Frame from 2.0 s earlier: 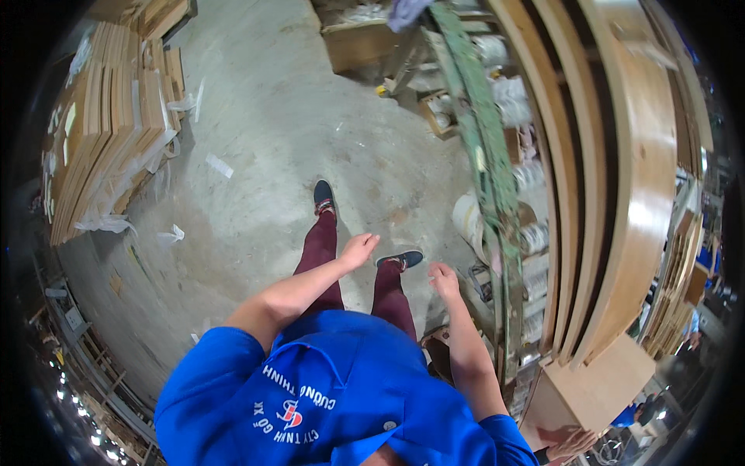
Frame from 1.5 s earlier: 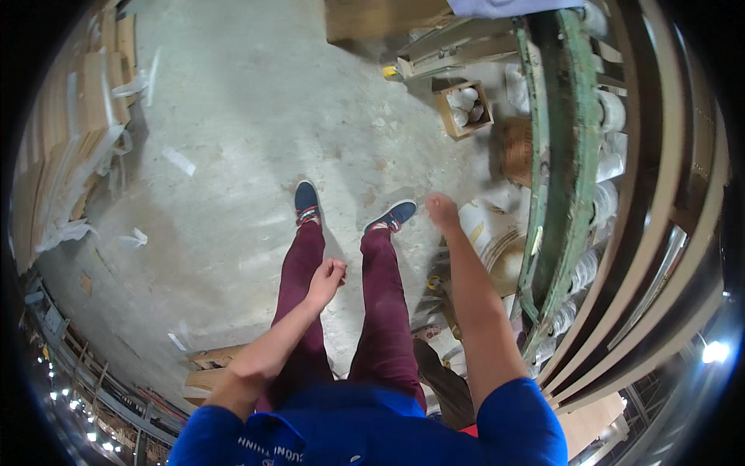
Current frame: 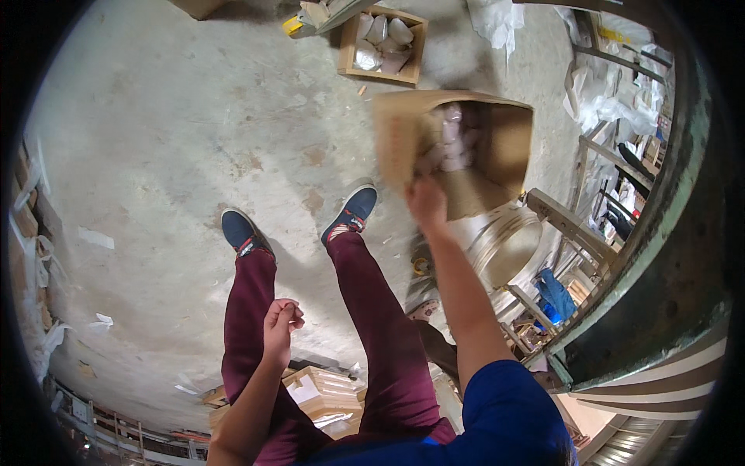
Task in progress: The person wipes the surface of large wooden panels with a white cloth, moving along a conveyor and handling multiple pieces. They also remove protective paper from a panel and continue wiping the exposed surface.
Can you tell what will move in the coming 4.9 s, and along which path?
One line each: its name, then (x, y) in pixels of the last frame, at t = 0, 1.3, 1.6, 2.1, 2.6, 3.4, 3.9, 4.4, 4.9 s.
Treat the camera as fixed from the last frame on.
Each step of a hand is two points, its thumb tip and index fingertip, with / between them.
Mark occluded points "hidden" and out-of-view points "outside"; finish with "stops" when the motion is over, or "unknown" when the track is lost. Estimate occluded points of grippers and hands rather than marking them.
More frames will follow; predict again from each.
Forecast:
open brown cardboard box of pouches: (456, 151) (420, 160) stops
small white plastic pouch: hidden (419, 147) (411, 187) (311, 306) (305, 328) (368, 243) (407, 221) (384, 165) (384, 165)
small white plastic pouch: hidden (438, 144) (438, 144) (438, 144) (438, 144) (438, 144) (433, 137) (429, 181) (305, 295)
left hand: (291, 305)/(296, 306) (295, 312)/(300, 314) (311, 315)/(312, 315) (323, 317)/(323, 301) (329, 350)/(317, 329) (364, 239)/(369, 244) (407, 233)/(402, 223) (418, 244)/(400, 212) (303, 256)/(293, 244)
right hand: (403, 186)/(414, 186) (408, 169)/(412, 157) (412, 199)/(411, 191) (340, 358)/(339, 314) (379, 329)/(367, 330) (415, 173)/(418, 169) (430, 141)/(436, 129) (449, 177)/(440, 178) (401, 229)/(397, 227)

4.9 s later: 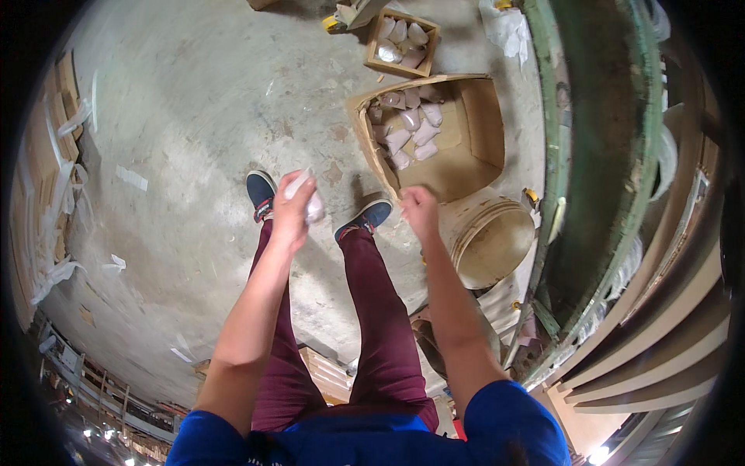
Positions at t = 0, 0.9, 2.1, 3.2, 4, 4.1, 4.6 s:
small white plastic pouch: (306, 196) (345, 208) (209, 442) (158, 416) (587, 369) (591, 324) (583, 271)
knife with pale handle: (559, 216) hidden (547, 211) (532, 242) (599, 346) (607, 326) (583, 312)
left hand: (314, 181)/(309, 174) (356, 211)/(353, 205) (243, 346)/(246, 313) (181, 361)/(185, 325) (573, 304)/(555, 268) (573, 264)/(549, 230) (568, 210)/(531, 190)
right hand: (407, 191)/(403, 190) (422, 169)/(432, 157) (541, 215)/(537, 221) (515, 250)/(528, 247) (597, 339)/(600, 330) (602, 323)/(607, 312) (570, 312)/(578, 301)

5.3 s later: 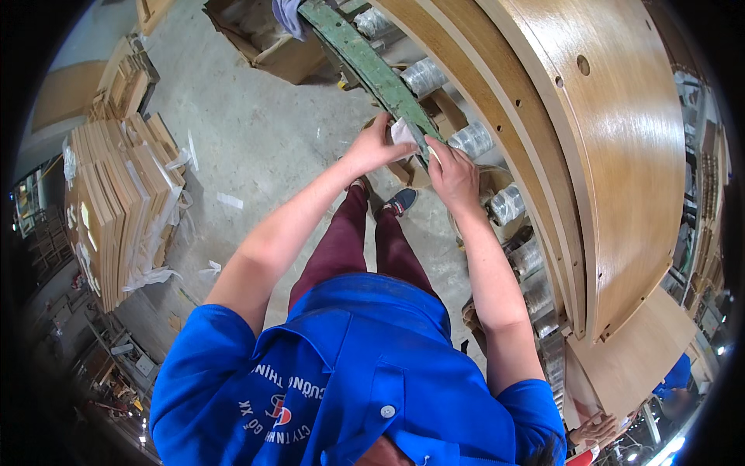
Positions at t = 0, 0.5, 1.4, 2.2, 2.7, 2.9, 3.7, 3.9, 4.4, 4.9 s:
small white plastic pouch: (403, 135) (408, 141) (408, 150) (404, 149) (404, 149) (404, 149) (404, 150) (405, 150) (380, 178) (384, 166)
knife with pale handle: (427, 148) (431, 146) (438, 147) (425, 147) (422, 145) (422, 143) (430, 154) (442, 172) (419, 152) (433, 181)
left hand: (409, 146)/(396, 119) (403, 155)/(400, 124) (413, 142)/(412, 146) (410, 127)/(413, 141) (408, 126)/(411, 140) (407, 125)/(411, 140) (408, 125)/(412, 139) (409, 124)/(413, 138) (390, 187)/(396, 178) (399, 172)/(392, 167)
right hand: (435, 156)/(430, 137) (438, 156)/(437, 135) (433, 148)/(436, 134) (432, 157)/(427, 132) (431, 156)/(425, 132) (430, 155)/(425, 133) (439, 175)/(433, 152) (450, 189)/(444, 166) (406, 181)/(406, 172) (424, 205)/(429, 202)

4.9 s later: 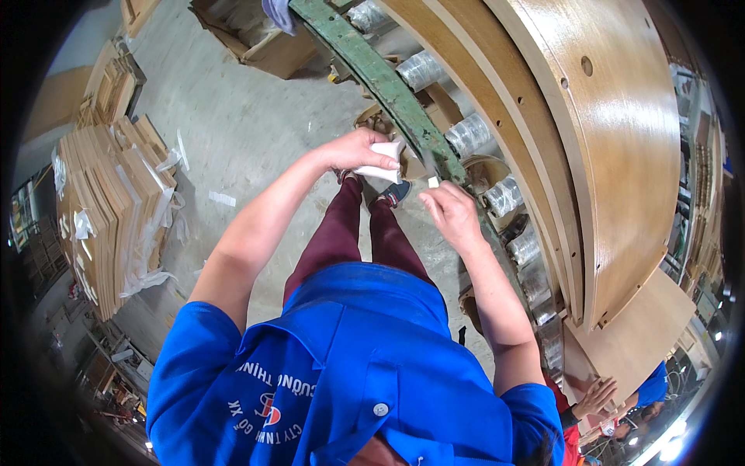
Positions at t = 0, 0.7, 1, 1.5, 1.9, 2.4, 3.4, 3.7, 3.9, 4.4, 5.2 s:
small white plastic pouch: (382, 161) (387, 142) (385, 143) (382, 142) (382, 141) (384, 143) (315, 197) (319, 150) (349, 141) (622, 292) (597, 91)
knife with pale handle: (432, 175) (425, 157) (415, 144) (411, 139) (411, 138) (420, 148) hidden hidden hidden hidden hidden
left hand: (397, 166)/(389, 162) (409, 128)/(402, 132) (405, 130)/(399, 135) (405, 128)/(397, 133) (405, 127)/(397, 134) (404, 133)/(398, 138) (318, 204)/(321, 178) (319, 174)/(314, 132) (333, 185)/(334, 130) (284, 177)/(289, 170) (298, 197)/(300, 188)
right hand: (423, 199)/(428, 196) (430, 167)/(431, 141) (428, 164)/(421, 137) (430, 163)/(420, 138) (427, 164)/(419, 138) (435, 168)/(428, 143) (428, 149)/(424, 142) (366, 160)/(343, 148) (380, 144)/(341, 118) (636, 305)/(639, 267) (585, 97)/(613, 87)

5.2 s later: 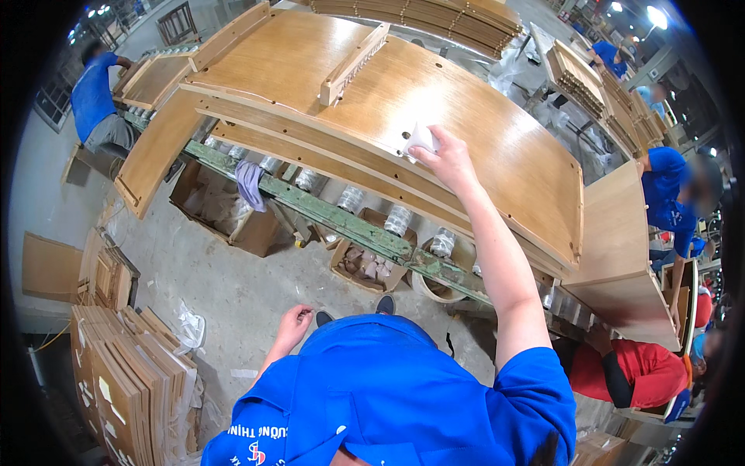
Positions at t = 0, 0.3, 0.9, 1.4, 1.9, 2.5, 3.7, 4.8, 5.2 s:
small white plastic pouch: (419, 142) (439, 151) (505, 193) (527, 208) (519, 195) (217, 252) (99, 209) (83, 161) (83, 156)
left hand: (312, 312)/(312, 307) (317, 303)/(317, 297) (332, 297)/(333, 292) (345, 295)/(345, 289) (331, 300)/(333, 293) (212, 349)/(214, 344) (120, 310)/(123, 315) (91, 237)/(93, 241) (72, 221)/(74, 223)
right hand: (413, 150)/(427, 131) (431, 159)/(444, 141) (499, 200)/(508, 189) (522, 214)/(530, 204) (532, 197)/(528, 186) (213, 247)/(205, 249) (99, 204)/(96, 211) (82, 161)/(84, 162) (81, 157)/(84, 155)

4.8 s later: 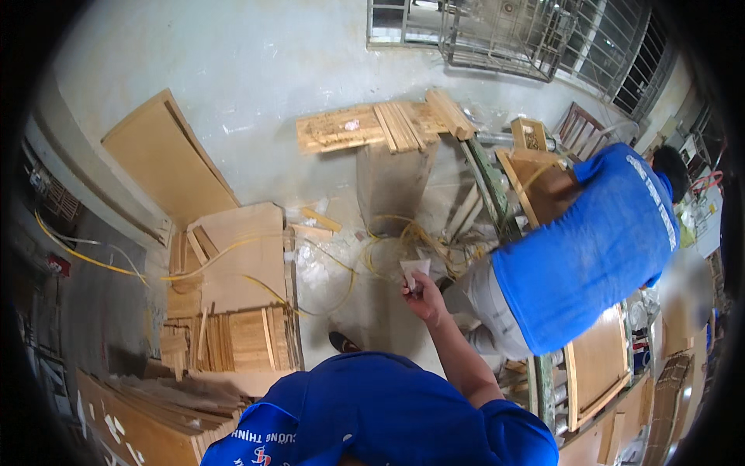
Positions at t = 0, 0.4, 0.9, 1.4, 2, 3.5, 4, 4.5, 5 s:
small white plastic pouch: (414, 273) (402, 215) (386, 74) (370, 49) stops
left hand: (305, 385)/(301, 386) (273, 278)/(271, 277) (281, 258)/(279, 260) (285, 245)/(282, 248) (290, 241)/(286, 243) (293, 256)/(289, 258) (296, 250)/(293, 253) stops
right hand: (415, 272)/(412, 270) (400, 212)/(402, 211) (381, 73)/(383, 74) (365, 53)/(376, 47) (372, 49)/(380, 46) (367, 50)/(376, 53) (369, 47)/(375, 50) (365, 51)/(374, 51) (367, 46)/(376, 44)

